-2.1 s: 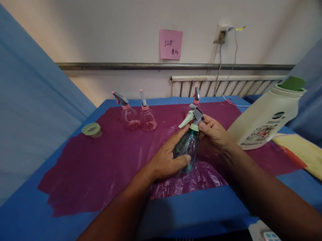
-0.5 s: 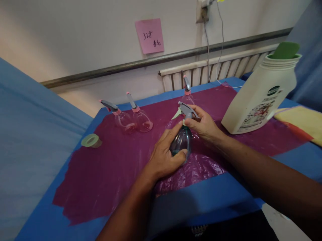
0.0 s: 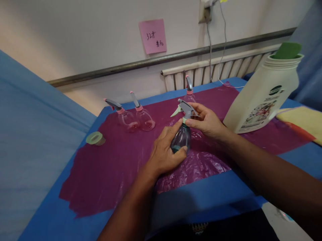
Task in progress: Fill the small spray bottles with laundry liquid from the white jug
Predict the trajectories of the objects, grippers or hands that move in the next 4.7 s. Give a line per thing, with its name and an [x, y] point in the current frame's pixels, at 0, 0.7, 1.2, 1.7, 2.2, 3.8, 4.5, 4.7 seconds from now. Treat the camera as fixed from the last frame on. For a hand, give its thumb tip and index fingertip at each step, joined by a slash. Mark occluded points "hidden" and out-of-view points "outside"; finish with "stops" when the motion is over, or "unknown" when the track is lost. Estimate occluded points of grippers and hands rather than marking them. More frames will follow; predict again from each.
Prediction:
teal spray bottle: [182, 135] [183, 130] [166, 110] [163, 113] stops
clear pink bottle body: [190, 99] [190, 99] [190, 99] [190, 99] [190, 99] [178, 138] stops
pink and grey spray head: [189, 84] [189, 84] [189, 84] [189, 84] [189, 84] [175, 119] [178, 124] [181, 123]
left hand: [184, 148]/[182, 120] [186, 146]/[178, 118] [131, 126]/[143, 124] [130, 125]/[143, 123] [143, 124]/[156, 126] unknown
right hand: [184, 123]/[184, 107] [185, 122]/[186, 113] [160, 101]/[163, 94] [159, 107]/[159, 99] [188, 97]/[193, 87] [179, 131]/[180, 110] [178, 131]/[182, 109] [178, 134]/[181, 109]

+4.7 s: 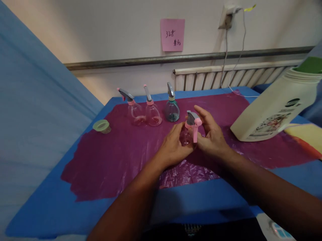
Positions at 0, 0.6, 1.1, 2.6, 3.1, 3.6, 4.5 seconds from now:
clear pink bottle body: [187, 136] [186, 137] [187, 137] [182, 144] [182, 139] [186, 141] [193, 137]
pink and grey spray head: [193, 120] [194, 121] [196, 119] [105, 181] [107, 173] [107, 169] [107, 169]
white laundry liquid jug: [276, 107] [276, 107] [276, 107] [276, 107] [276, 107] [276, 107] [257, 110]
left hand: [196, 143]/[193, 126] [197, 144]/[194, 127] [196, 144]/[193, 127] [190, 143]/[190, 125] [190, 144]/[189, 126] [195, 147]/[185, 122] [191, 142]/[180, 121]
right hand: [187, 131]/[194, 107] [188, 132]/[194, 107] [189, 132]/[196, 106] [117, 172]/[113, 169] [115, 167]/[105, 164] [211, 134]/[209, 118] [277, 103]/[276, 103]

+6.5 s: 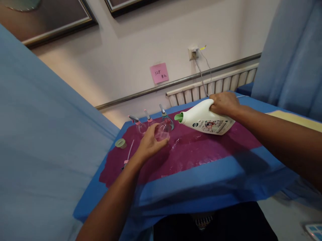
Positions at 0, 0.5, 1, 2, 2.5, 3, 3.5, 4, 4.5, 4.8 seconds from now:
left hand: [167, 139]/[161, 125] [164, 139]/[163, 125] [162, 137]/[163, 122] [160, 137]/[163, 123] stops
right hand: [209, 105]/[212, 104] [207, 107]/[207, 106] [206, 108]/[206, 106] [204, 108]/[204, 107] stops

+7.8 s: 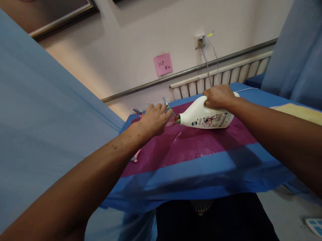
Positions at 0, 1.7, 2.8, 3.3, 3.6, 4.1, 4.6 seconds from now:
clear pink bottle body: [170, 120] [170, 113] [182, 125] [184, 127] [184, 127] [185, 127] [181, 128]
pink and grey spray head: [135, 158] [135, 158] [135, 158] [135, 158] [135, 158] [136, 161] [140, 116]
white laundry liquid jug: [207, 114] [211, 111] [241, 99] [238, 100] stops
left hand: [162, 124]/[169, 113] [165, 120]/[170, 104] [186, 132]/[177, 120] [189, 134]/[178, 119] [189, 134]/[180, 122] [189, 136]/[181, 121] [186, 133]/[180, 121]
right hand: [206, 101]/[206, 100] [209, 98]/[211, 96] [261, 97]/[257, 100] unknown

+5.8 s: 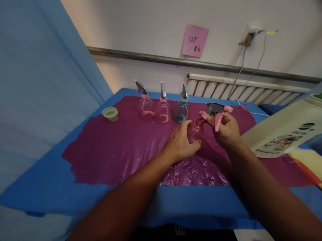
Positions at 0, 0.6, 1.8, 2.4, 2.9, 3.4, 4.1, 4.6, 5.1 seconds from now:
clear pink bottle body: [196, 132] [199, 135] [199, 137] [198, 139] [196, 138] [197, 138] [197, 139] [196, 138] hidden
pink and grey spray head: [215, 112] [213, 115] [211, 120] [202, 120] [200, 118] [203, 116] stops
left hand: [199, 143]/[193, 122] [201, 145]/[197, 125] [201, 145]/[203, 116] [201, 144]/[203, 125] [199, 145]/[201, 122] [199, 144]/[197, 117] stops
right hand: [205, 118]/[205, 114] [205, 124]/[204, 124] [204, 127]/[203, 124] [196, 130]/[204, 122] [203, 127]/[205, 112] [203, 126]/[204, 110] [202, 127]/[206, 111] [204, 127]/[204, 115] [200, 128]/[204, 116]

